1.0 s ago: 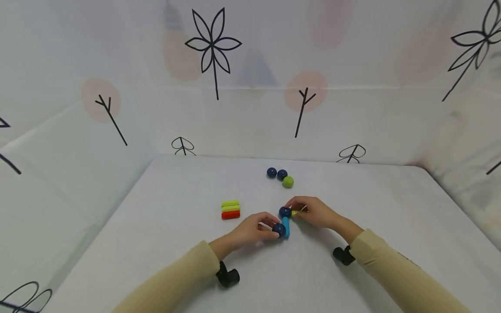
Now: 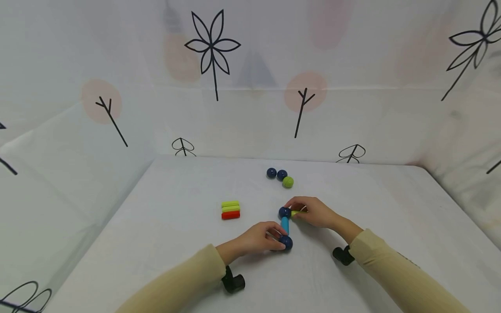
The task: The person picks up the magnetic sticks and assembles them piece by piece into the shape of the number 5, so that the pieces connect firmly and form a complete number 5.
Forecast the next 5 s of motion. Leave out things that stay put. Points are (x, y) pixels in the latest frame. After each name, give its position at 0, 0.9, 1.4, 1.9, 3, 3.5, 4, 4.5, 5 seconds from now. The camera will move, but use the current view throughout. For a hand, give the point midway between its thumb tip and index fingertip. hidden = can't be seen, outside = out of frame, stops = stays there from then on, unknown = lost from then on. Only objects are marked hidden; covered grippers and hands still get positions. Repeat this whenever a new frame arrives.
left hand: (293, 242) (293, 242) (288, 239) (277, 232) (246, 209) (235, 201) stops

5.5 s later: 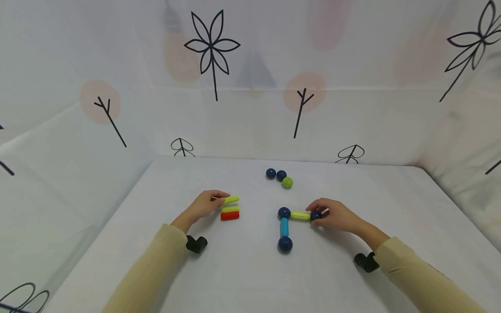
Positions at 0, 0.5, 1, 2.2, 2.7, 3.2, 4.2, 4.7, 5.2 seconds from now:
lime yellow magnetic stick: (230, 200) (245, 205) (258, 215) (293, 235) (303, 244) stops
left hand: (233, 200) (248, 204) (262, 214) (301, 238) (311, 245) (310, 249) (298, 248) stops
right hand: (316, 218) (317, 219) (318, 219) (318, 219) (318, 219) (318, 218) (316, 217) (315, 207) (306, 190)

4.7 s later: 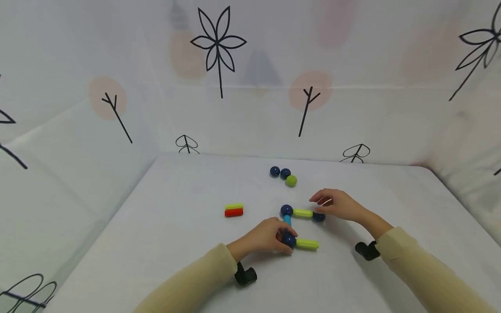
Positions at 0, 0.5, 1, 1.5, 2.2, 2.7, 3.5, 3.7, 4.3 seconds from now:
lime yellow magnetic stick: (308, 244) (308, 244) (308, 244) (308, 244) (308, 244) (307, 245) (305, 241) (303, 238) (302, 236)
green magnetic ball: (291, 181) (291, 181) (291, 181) (294, 184) (299, 192) (308, 204) (318, 225) (320, 234) (320, 239)
right hand: (320, 206) (311, 189) (304, 179) (301, 186) (304, 193) (313, 205) (324, 228) (326, 235) (326, 241)

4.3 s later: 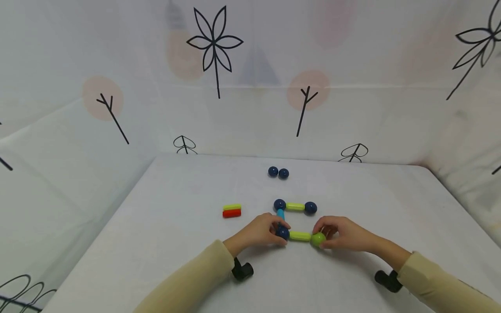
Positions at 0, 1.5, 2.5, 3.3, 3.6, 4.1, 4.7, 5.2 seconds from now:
lime yellow magnetic stick: (232, 207) hidden (234, 207) (234, 201) (240, 202) (253, 217) (269, 235) (288, 252)
left hand: (295, 238) (250, 211) (241, 207) (240, 202) (246, 203) (262, 216) (278, 233) (295, 250)

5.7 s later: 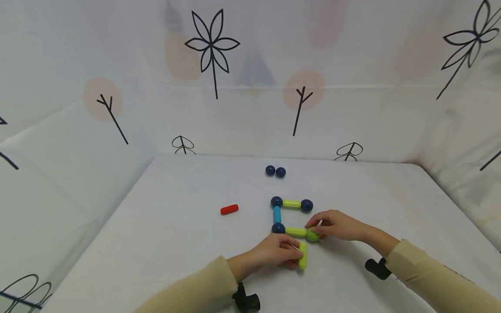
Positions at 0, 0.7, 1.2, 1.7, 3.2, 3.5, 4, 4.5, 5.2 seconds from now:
lime yellow magnetic stick: (303, 256) (317, 255) stops
left hand: (310, 252) (325, 254) (325, 251) (324, 252) (287, 229) stops
right hand: (316, 231) (316, 230) (316, 230) (317, 230) (315, 230) (316, 230) (315, 216) (308, 202) (305, 188)

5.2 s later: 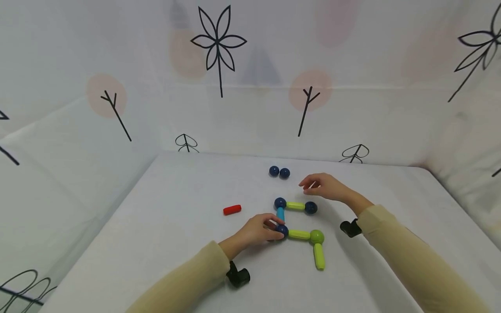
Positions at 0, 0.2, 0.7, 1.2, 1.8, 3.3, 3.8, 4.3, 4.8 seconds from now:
dark blue magnetic ball: (284, 173) (284, 173) (284, 173) (284, 173) (290, 185) (299, 208) (302, 230) (314, 263) (321, 274)
right hand: (310, 190) (307, 185) (300, 177) (297, 173) (297, 184) (305, 209) (308, 233) (321, 264) (326, 276)

